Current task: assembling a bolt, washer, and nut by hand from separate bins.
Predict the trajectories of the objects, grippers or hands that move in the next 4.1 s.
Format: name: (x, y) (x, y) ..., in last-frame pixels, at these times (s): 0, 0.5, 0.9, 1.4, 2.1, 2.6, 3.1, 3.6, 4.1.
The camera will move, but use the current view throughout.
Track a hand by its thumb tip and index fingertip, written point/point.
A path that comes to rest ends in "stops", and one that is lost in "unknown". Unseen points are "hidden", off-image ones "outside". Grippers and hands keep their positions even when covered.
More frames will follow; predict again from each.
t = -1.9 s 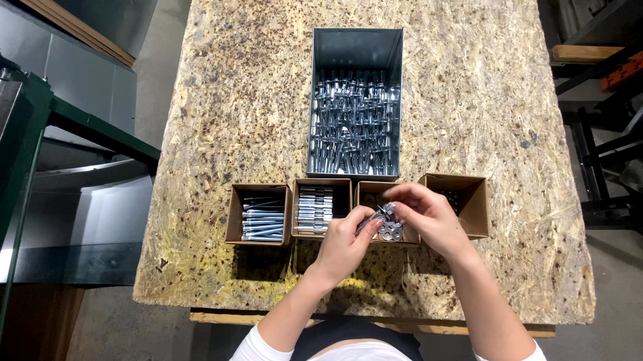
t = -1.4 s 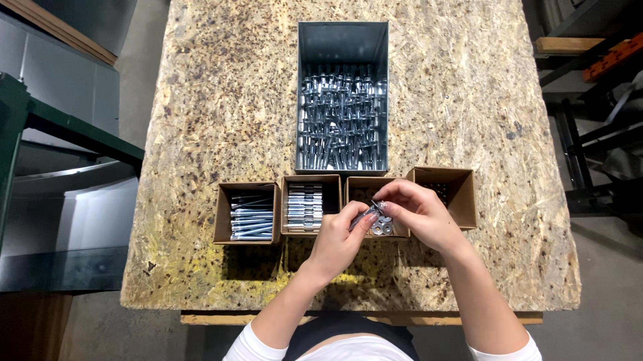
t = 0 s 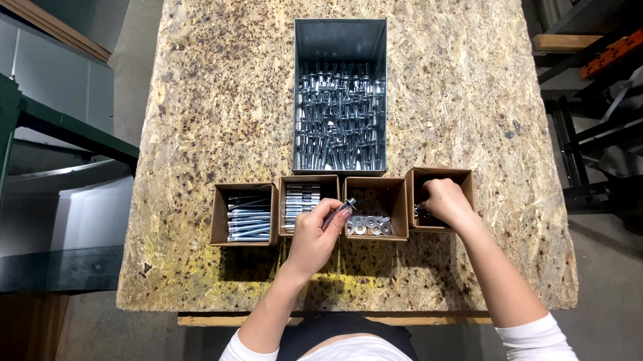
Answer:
steel anchor bolt: (338, 212) (338, 213) (337, 213) (335, 212) (344, 213) (323, 207) (318, 207) (272, 199) (257, 195)
slotted metal sleeve: (341, 209) (341, 210) (341, 210) (339, 208) (349, 209) (330, 203) (326, 203) (311, 185) hidden
flat metal washer: (350, 204) (350, 206) (350, 206) (348, 204) (363, 205) hidden hidden hidden hidden
left hand: (347, 213)/(348, 217) (348, 215)/(349, 219) (346, 214)/(347, 219) (347, 213)/(347, 217) (355, 214)/(353, 217) (335, 207)/(336, 212) (327, 204)/(334, 195) (283, 206)/(279, 200) (260, 194)/(262, 190)
right hand: (424, 203)/(425, 197) (426, 202)/(427, 200) (430, 200)/(431, 199) (433, 196)/(434, 191) (371, 209)/(361, 192) (354, 229)/(350, 214) (334, 195)/(331, 185) (328, 188)/(327, 186) (312, 209)/(313, 212)

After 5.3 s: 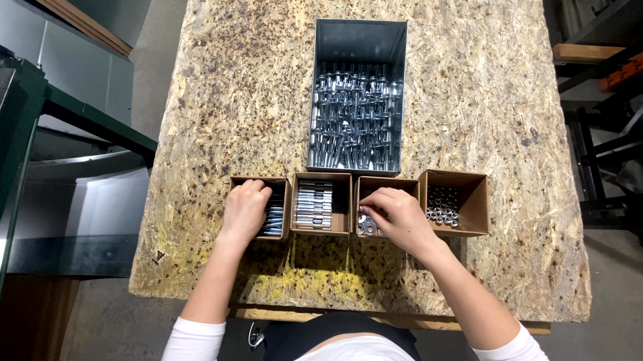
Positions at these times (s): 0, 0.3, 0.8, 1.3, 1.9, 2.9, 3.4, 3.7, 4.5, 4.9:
steel anchor bolt: hidden hidden hidden hidden (371, 190) (377, 202) (384, 205) (384, 205) (395, 210) (392, 210)
slotted metal sleeve: hidden hidden hidden hidden (374, 188) (381, 199) (388, 202) (388, 202) (400, 207) (397, 207)
flat metal washer: hidden hidden hidden hidden (385, 183) (393, 192) (400, 195) (401, 195) (410, 202) (408, 200)
small hex nut: hidden hidden hidden hidden (389, 180) (397, 191) (405, 193) (405, 193) (415, 200) (413, 199)
left hand: (261, 200)/(266, 200) (265, 194)/(271, 193) (329, 202)/(335, 200) (333, 199)/(340, 197) (374, 198)/(367, 188) (384, 210)/(374, 217) (393, 212)/(380, 218) (393, 213)/(379, 219) (398, 216)/(393, 234) (398, 215)/(393, 229)
right hand: (365, 208)/(361, 207) (370, 198)/(366, 196) (343, 145)/(347, 139) (349, 152)/(359, 143) (384, 183)/(388, 170) (400, 192)/(392, 180) (406, 195)/(400, 179) (408, 195)/(402, 185) (420, 205)/(416, 200) (417, 199)/(410, 191)

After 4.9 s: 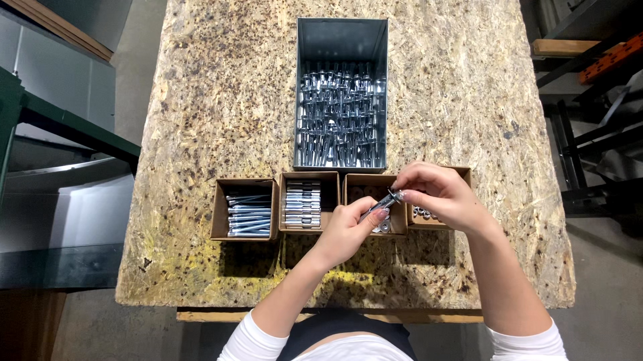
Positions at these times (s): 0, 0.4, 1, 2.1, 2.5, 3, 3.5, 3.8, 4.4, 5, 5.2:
steel anchor bolt: (379, 206) (368, 206) (357, 203) (352, 201) (352, 200) (359, 204) (324, 203) (315, 202) (298, 209) (226, 197) (230, 200)
slotted metal sleeve: (384, 203) (373, 202) (362, 199) (357, 197) (357, 196) (366, 199) (331, 197) (323, 195) (306, 205) hidden hidden
flat metal washer: (394, 196) (382, 197) (372, 193) (366, 191) (366, 192) (381, 192) hidden hidden hidden hidden hidden
left hand: (385, 211)/(380, 224) (374, 212)/(370, 227) (365, 208)/(362, 223) (360, 205)/(358, 220) (359, 204)/(357, 220) (372, 206)/(366, 214) (332, 207)/(331, 215) (323, 206)/(321, 216) (311, 213)/(313, 205) (232, 199)/(232, 197) (233, 203)/(231, 198)
right hand: (402, 194)/(395, 186) (425, 202)/(419, 197) (415, 209)/(423, 208) (417, 209)/(423, 204) (418, 207)/(425, 202) (385, 193)/(372, 172) (363, 226)/(364, 214) (371, 221)/(365, 211) (318, 202)/(312, 195) (314, 203)/(317, 202) (317, 206)/(319, 206)

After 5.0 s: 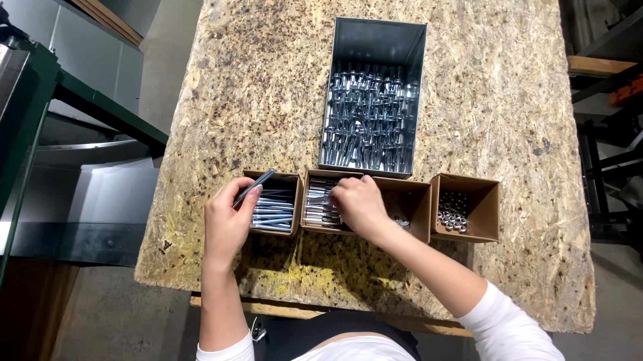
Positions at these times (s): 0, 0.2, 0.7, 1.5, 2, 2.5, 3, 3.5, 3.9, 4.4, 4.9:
steel anchor bolt: hidden hidden hidden hidden hidden (355, 145) (393, 208) (391, 215) (389, 213) (392, 215) (395, 214)
slotted metal sleeve: hidden hidden hidden hidden hidden (358, 141) (396, 206) (395, 214) (393, 211) (395, 212) (398, 212)
flat metal washer: hidden hidden hidden hidden hidden (367, 130) (385, 168) (405, 209) (404, 205) (406, 206) (410, 206)
small hex nut: hidden hidden hidden hidden hidden (370, 126) (389, 164) (410, 207) (410, 205) (411, 205) (416, 204)
left hand: (257, 189)/(258, 187) (257, 194)/(256, 189) (269, 218)/(268, 218) (315, 199)/(320, 200) (346, 213)/(352, 216) (343, 177)/(337, 157) (402, 219)/(398, 196) (412, 222)/(399, 214) (405, 218)/(395, 209) (405, 220)/(396, 210) (409, 219)/(400, 210)
right hand: (334, 201)/(337, 201) (335, 205)/(337, 204) (349, 202)/(349, 200) (357, 139)/(358, 128) (326, 139)/(329, 129) (360, 138)/(372, 125) (402, 196)/(403, 199) (413, 206)/(408, 200) (415, 205)/(408, 194) (412, 207)/(409, 199) (415, 207)/(411, 198)

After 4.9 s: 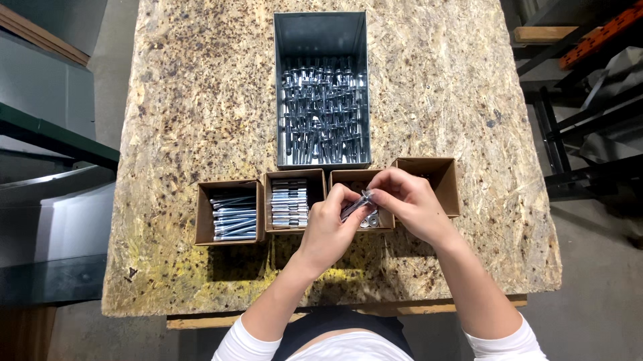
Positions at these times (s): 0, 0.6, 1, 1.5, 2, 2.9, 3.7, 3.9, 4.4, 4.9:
steel anchor bolt: (354, 208) (358, 207) (362, 206) (357, 206) (342, 204) (339, 205) (337, 204) (338, 204) (340, 201) (318, 200)
slotted metal sleeve: (357, 205) (363, 204) (366, 203) (361, 203) (346, 201) (343, 202) (341, 201) (342, 201) (344, 198) (323, 196)
flat metal washer: (367, 198) (373, 197) (376, 196) (369, 199) (354, 196) (352, 197) (351, 196) (351, 196) (353, 192) hidden
small hex nut: (371, 195) (377, 195) (381, 192) (409, 180) hidden hidden hidden hidden hidden hidden
left hand: (367, 211)/(358, 203) (373, 209)/(363, 202) (378, 208)/(368, 200) (373, 208)/(366, 203) (357, 206)/(349, 201) (354, 206)/(345, 201) (352, 205)/(343, 200) (351, 205)/(343, 200) (351, 207)/(344, 198) (330, 205)/(322, 198)
right hand: (370, 198)/(366, 189) (380, 195)/(376, 188) (383, 197)/(378, 184) (408, 181)/(400, 174) (403, 204)/(408, 200) (403, 201)/(406, 197) (402, 204)/(407, 198) (400, 201)/(408, 196) (358, 198)/(349, 183) (349, 215)/(347, 203)

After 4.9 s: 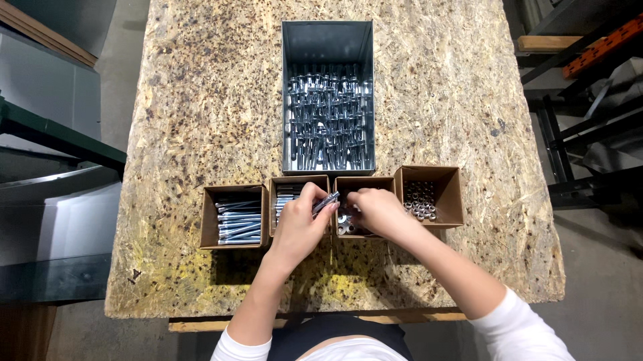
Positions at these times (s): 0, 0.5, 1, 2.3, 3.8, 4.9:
steel anchor bolt: (323, 205) (328, 205) (326, 204) (230, 195) hidden hidden
left hand: (335, 210)/(327, 202) (339, 209)/(331, 202) (335, 206)/(336, 196) (237, 196)/(237, 188) (280, 204)/(281, 206) (324, 180)/(314, 150)
right hand: (353, 220)/(351, 208) (353, 214)/(351, 202) (339, 199)/(333, 194) (309, 202)/(308, 200) (329, 153)/(330, 142) (337, 156)/(344, 148)

